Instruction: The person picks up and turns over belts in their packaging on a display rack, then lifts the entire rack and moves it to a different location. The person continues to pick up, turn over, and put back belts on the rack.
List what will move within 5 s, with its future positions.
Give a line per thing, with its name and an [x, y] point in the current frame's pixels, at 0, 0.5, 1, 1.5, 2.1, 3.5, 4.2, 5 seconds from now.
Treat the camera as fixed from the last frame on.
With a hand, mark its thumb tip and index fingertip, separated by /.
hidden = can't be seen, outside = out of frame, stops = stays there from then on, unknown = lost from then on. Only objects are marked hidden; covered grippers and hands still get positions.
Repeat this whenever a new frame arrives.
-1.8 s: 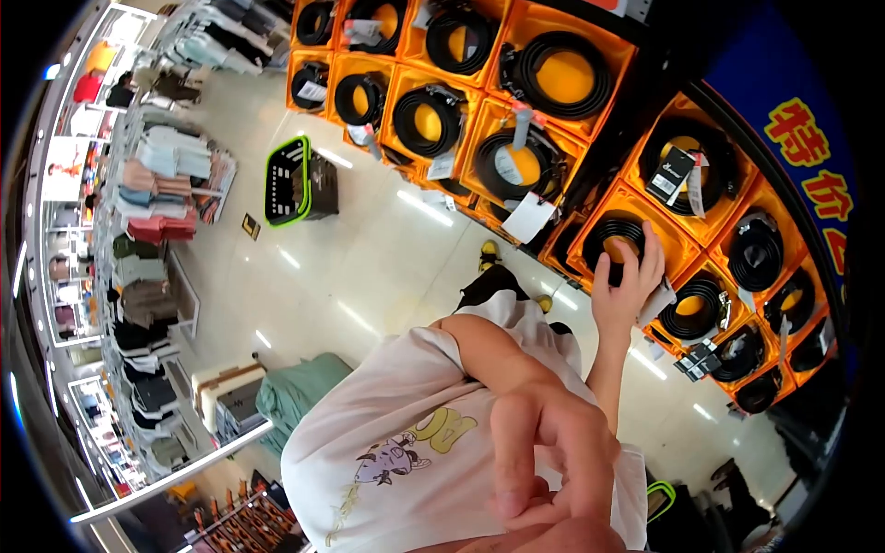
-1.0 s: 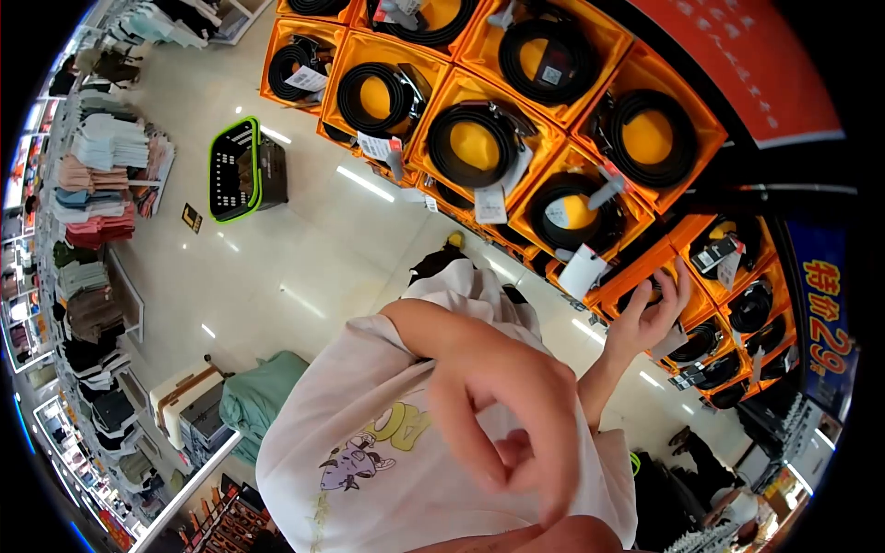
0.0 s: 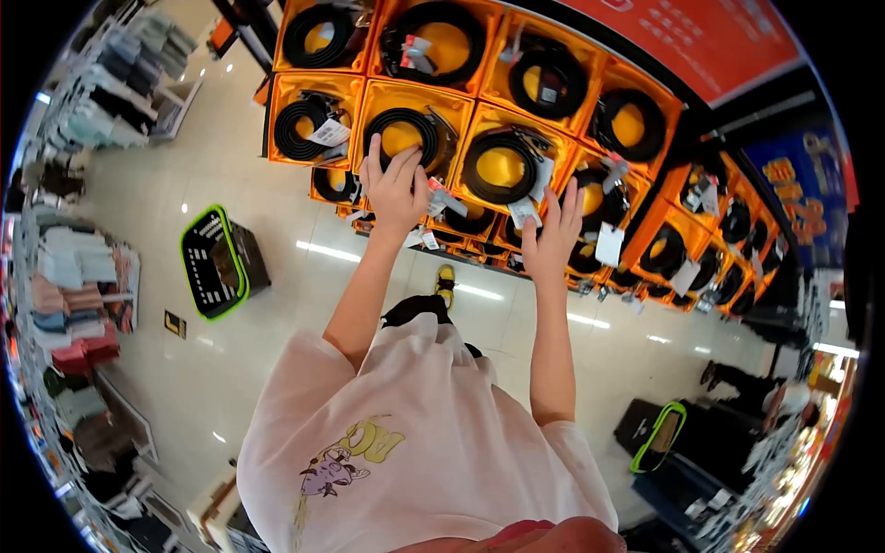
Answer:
left hand: [417, 166]/[417, 153] [422, 171]/[424, 157] [419, 175]/[421, 158] [412, 173]/[410, 153] [419, 172]/[418, 157] [743, 339]/[748, 336] [758, 323]/[763, 318] [767, 315]/[772, 309]
right hand: [529, 216]/[546, 189] [530, 215]/[547, 191] [535, 220]/[553, 194] [531, 216]/[546, 191] [528, 223]/[549, 200] [720, 371]/[723, 368] [756, 337]/[762, 332] [755, 310]/[757, 302]

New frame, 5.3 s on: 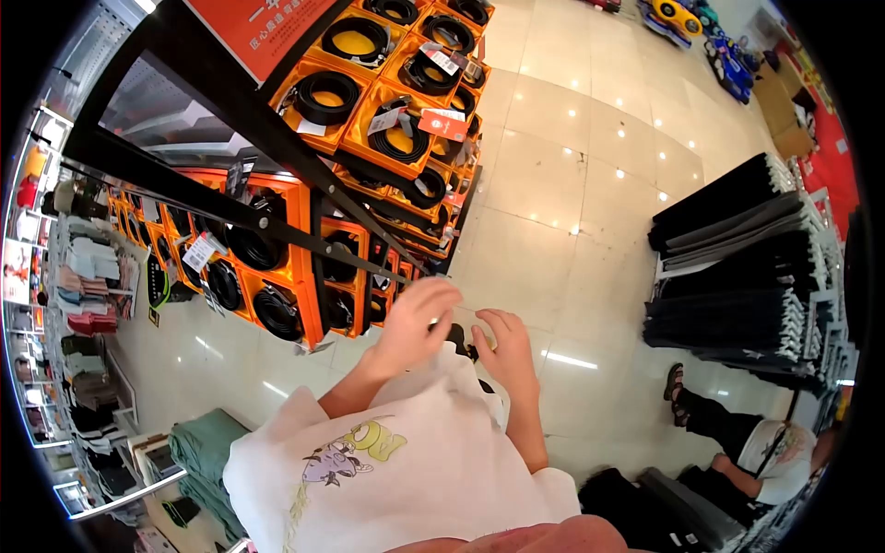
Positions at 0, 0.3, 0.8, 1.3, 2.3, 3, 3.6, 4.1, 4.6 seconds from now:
left hand: [448, 310]/[456, 298] [453, 243]/[459, 223] [444, 106]/[439, 87] [457, 110]/[454, 96] [508, 80]/[500, 81] [574, 62]/[573, 62] [565, 29]/[565, 31] outside outside
right hand: [475, 329]/[480, 315] [480, 305]/[482, 292] [506, 154]/[505, 142] [459, 52]/[452, 43] [457, 43]/[450, 41] [537, 11]/[537, 11] outside outside outside

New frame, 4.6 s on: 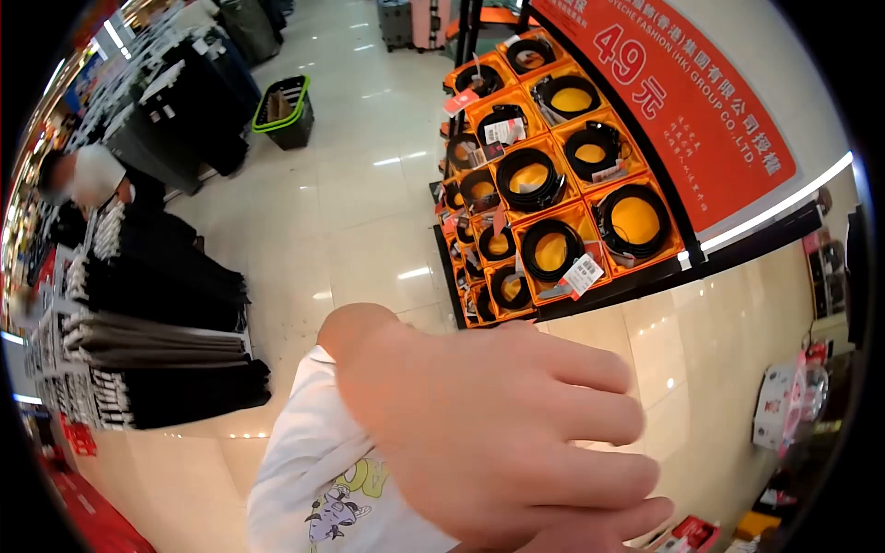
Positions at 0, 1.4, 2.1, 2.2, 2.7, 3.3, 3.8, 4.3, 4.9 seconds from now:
left hand: [612, 512]/[648, 487] [477, 75]/[484, 62] [478, 95]/[501, 78] [476, 97]/[499, 84] [476, 96]/[497, 87] [480, 90]/[498, 80] [443, 104]/[456, 84] [405, 77]/[411, 71] [356, 63]/[357, 63]
right hand: [496, 341]/[499, 332] [503, 121]/[513, 116] [511, 121]/[518, 117] [510, 122]/[518, 116] [510, 121]/[518, 117] [507, 124]/[519, 124] [501, 107]/[520, 116] [395, 36]/[403, 34] [393, 15]/[400, 11]

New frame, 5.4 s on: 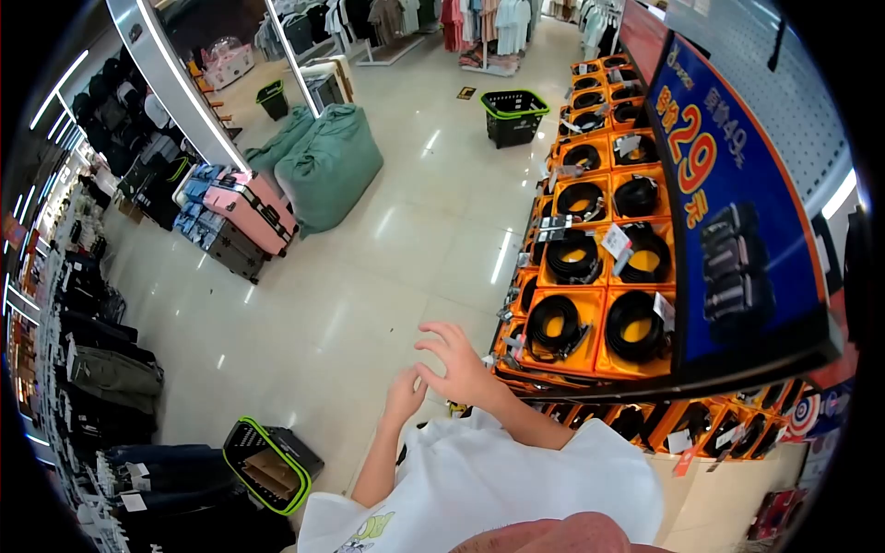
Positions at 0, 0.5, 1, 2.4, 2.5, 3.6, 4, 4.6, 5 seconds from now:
left hand: [426, 377]/[424, 374] [449, 332]/[451, 327] [417, 212]/[418, 214] [562, 89]/[569, 78] [573, 77]/[578, 66] [578, 61]/[584, 58] [580, 67]/[592, 65] [572, 57]/[578, 61] [585, 46]/[586, 47]
right hand: [421, 367]/[420, 349] [432, 297]/[434, 280] [482, 185]/[495, 177] [575, 121]/[596, 123] [583, 121]/[604, 121] [594, 84]/[604, 82] [599, 83]/[604, 83] [597, 47]/[599, 47] [592, 43]/[595, 43]

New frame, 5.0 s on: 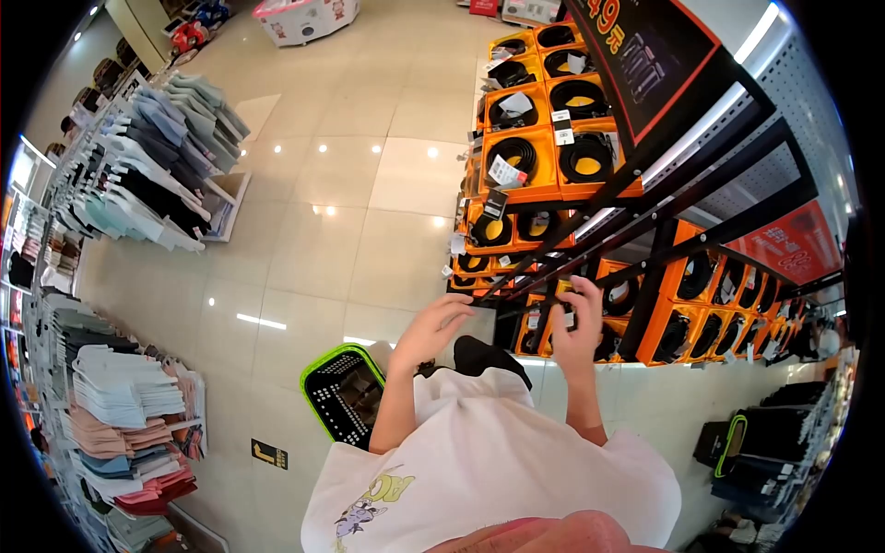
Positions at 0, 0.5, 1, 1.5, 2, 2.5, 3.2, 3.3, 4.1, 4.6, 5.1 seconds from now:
left hand: [465, 319]/[473, 314] [438, 261]/[436, 258] [479, 135]/[481, 122] [516, 103]/[523, 84] [502, 100]/[518, 85] [475, 94]/[494, 87] [519, 59]/[529, 55] [521, 58]/[529, 56] [521, 54]/[529, 53] [516, 52]/[527, 51] [514, 53]/[526, 52]
right hand: [555, 308]/[560, 298] [509, 205]/[513, 194] [492, 145]/[505, 132] [508, 131]/[519, 128] [534, 133]/[535, 138] [527, 134]/[529, 133] [545, 137]/[545, 136] [546, 135]/[547, 133] [525, 70]/[530, 73] [525, 79]/[535, 86] [525, 84]/[533, 89]

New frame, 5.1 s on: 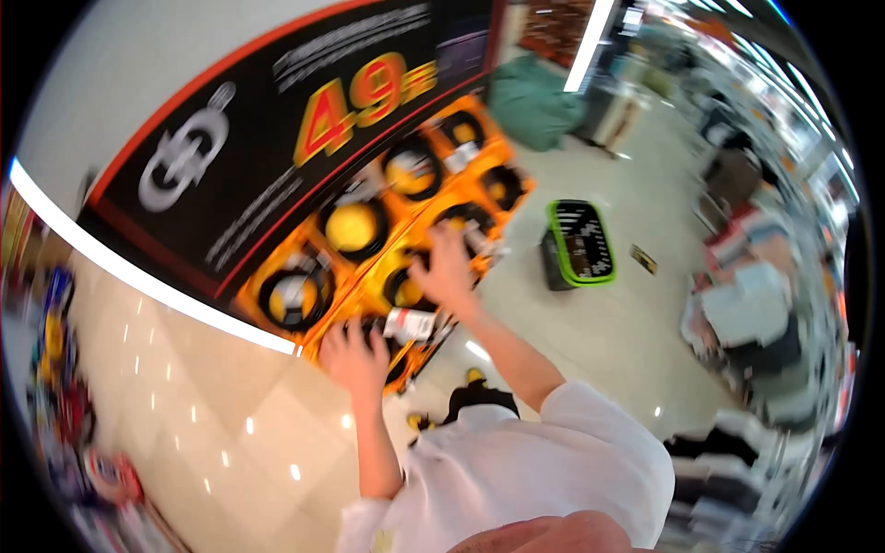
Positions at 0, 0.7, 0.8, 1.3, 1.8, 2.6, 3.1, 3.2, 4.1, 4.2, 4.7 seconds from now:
left hand: [372, 331]/[357, 316] [333, 371]/[318, 367] [332, 370]/[318, 366] [388, 329]/[362, 329] [446, 190]/[423, 180] [448, 194]/[430, 173] [516, 121]/[508, 112] [519, 115]/[513, 107] [475, 64]/[471, 61] [464, 59]/[459, 55] [441, 62]/[437, 60]
right hand: [416, 260]/[431, 228] [438, 270]/[436, 248] [442, 273]/[437, 258] [483, 280]/[480, 262] [525, 200]/[523, 187] [515, 179]/[500, 160] [555, 146]/[543, 139] [556, 145]/[546, 139] [525, 100]/[517, 98] [516, 94]/[507, 91] [485, 88]/[477, 88]

